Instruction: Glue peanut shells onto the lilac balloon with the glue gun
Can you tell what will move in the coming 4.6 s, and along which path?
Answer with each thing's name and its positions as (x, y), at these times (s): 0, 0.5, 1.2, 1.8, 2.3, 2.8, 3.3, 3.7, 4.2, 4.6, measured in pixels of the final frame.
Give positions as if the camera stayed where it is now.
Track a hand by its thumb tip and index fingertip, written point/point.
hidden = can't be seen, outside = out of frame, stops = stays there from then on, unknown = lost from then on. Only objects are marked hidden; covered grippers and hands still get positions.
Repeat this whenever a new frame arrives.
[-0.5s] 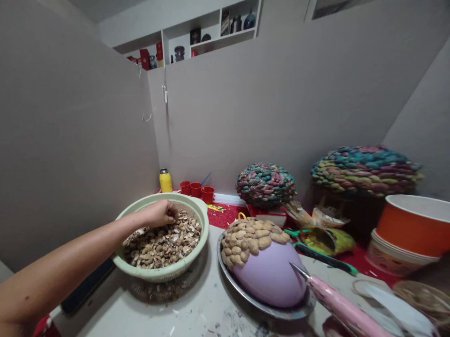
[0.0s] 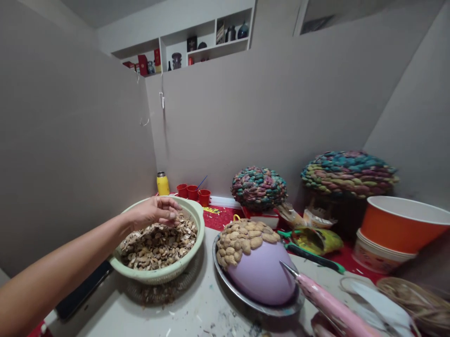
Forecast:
pink glue gun: hidden outside outside outside outside (411, 329) outside outside outside outside
peanut shell: (176, 216) (246, 308) outside outside outside (282, 292) (285, 287) stops
left hand: (178, 217)/(179, 210) (254, 295)/(243, 281) (311, 336)/(298, 330) outside outside (279, 297)/(276, 290) (287, 285)/(275, 275) (286, 286)/(275, 277) (290, 289)/(277, 280) (290, 288)/(277, 279)

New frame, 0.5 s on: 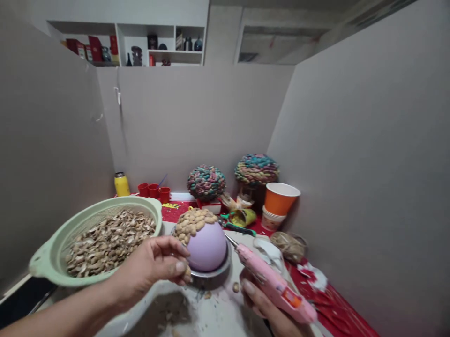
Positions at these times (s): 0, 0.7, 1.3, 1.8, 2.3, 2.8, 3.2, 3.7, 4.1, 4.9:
pink glue gun: (273, 283) (259, 280) (252, 272) (270, 269) (273, 257) (268, 287) (267, 289) (265, 293) (266, 289) (266, 287)
peanut shell: (186, 274) (230, 288) (229, 282) (235, 304) (216, 258) (217, 254) stops
left hand: (191, 263)/(187, 256) (228, 280)/(222, 280) (223, 291)/(235, 288) (224, 308)/(241, 313) (214, 263)/(213, 258) (217, 251)/(212, 247) (217, 253)/(211, 249) (219, 254)/(212, 250) (219, 253)/(213, 249) (218, 253)/(210, 244)
right hand: (245, 286)/(245, 290) (237, 286)/(244, 305) (236, 282)/(238, 299) (248, 269)/(249, 294) (261, 254)/(249, 269) (256, 290)/(260, 301) (252, 291)/(262, 301) (248, 294)/(259, 303) (253, 291)/(263, 298) (254, 286)/(264, 301)

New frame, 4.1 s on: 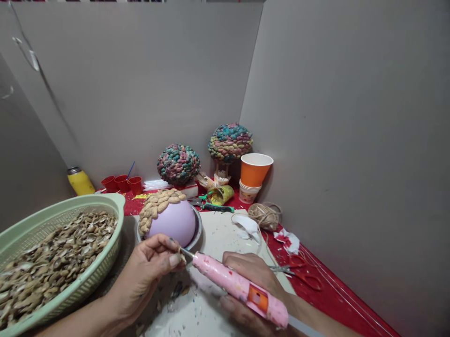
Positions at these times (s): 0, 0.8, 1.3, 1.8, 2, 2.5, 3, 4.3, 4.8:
peanut shell: (181, 256) (181, 255) (180, 254) (180, 251) (179, 249) (177, 245) (176, 245) (180, 252) (180, 249)
left hand: (182, 255)/(176, 250) (181, 254)/(173, 243) (179, 254)/(171, 242) (179, 251)/(171, 241) (178, 249)/(170, 240) (175, 247)/(167, 237) (174, 247)/(166, 237) (181, 255)/(172, 243) (180, 254)/(171, 242)

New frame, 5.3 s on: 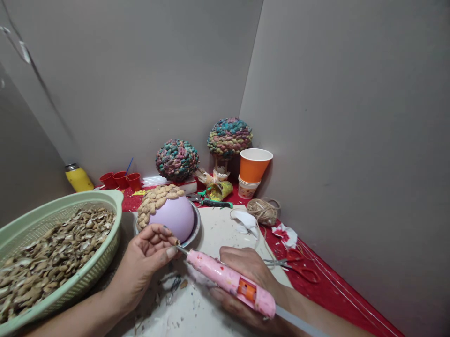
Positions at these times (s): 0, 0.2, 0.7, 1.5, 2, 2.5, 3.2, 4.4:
pink glue gun: (229, 281) (229, 280) (229, 281) (228, 279) (231, 242) (222, 247) (177, 275) hidden
peanut shell: (174, 242) (174, 242) (173, 241) (172, 240) (134, 236) (85, 219) (87, 217) (138, 220)
left hand: (176, 248)/(169, 237) (176, 247)/(169, 236) (175, 246)/(167, 235) (172, 242)/(163, 234) (128, 236)/(118, 221) (79, 224)/(67, 216) (81, 220)/(68, 213) (140, 221)/(131, 218)
right hand: (212, 287)/(230, 293) (210, 287)/(229, 292) (210, 283)/(228, 291) (209, 283)/(229, 289) (224, 235)/(236, 242) (242, 254)/(241, 242) (164, 222)/(165, 172) (168, 234)/(169, 193)

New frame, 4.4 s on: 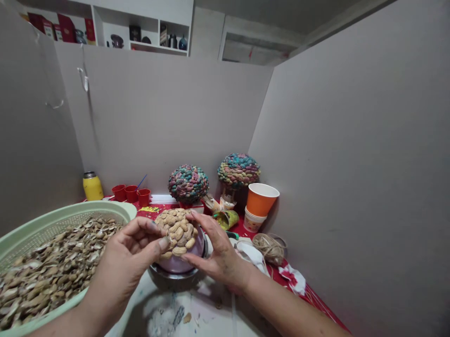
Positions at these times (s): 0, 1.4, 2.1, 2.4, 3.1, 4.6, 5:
peanut shell: (166, 235) (183, 233) hidden hidden hidden hidden hidden
left hand: (168, 237)/(159, 233) (182, 235)/(183, 240) (174, 224)/(174, 214) (174, 224)/(175, 212) (174, 226)/(177, 214) stops
right hand: (185, 255)/(193, 214) (188, 253)/(192, 216) (190, 255)/(190, 223) (200, 236)/(193, 230) (194, 239)/(189, 240) (193, 256)/(186, 233) (200, 243)/(196, 215)

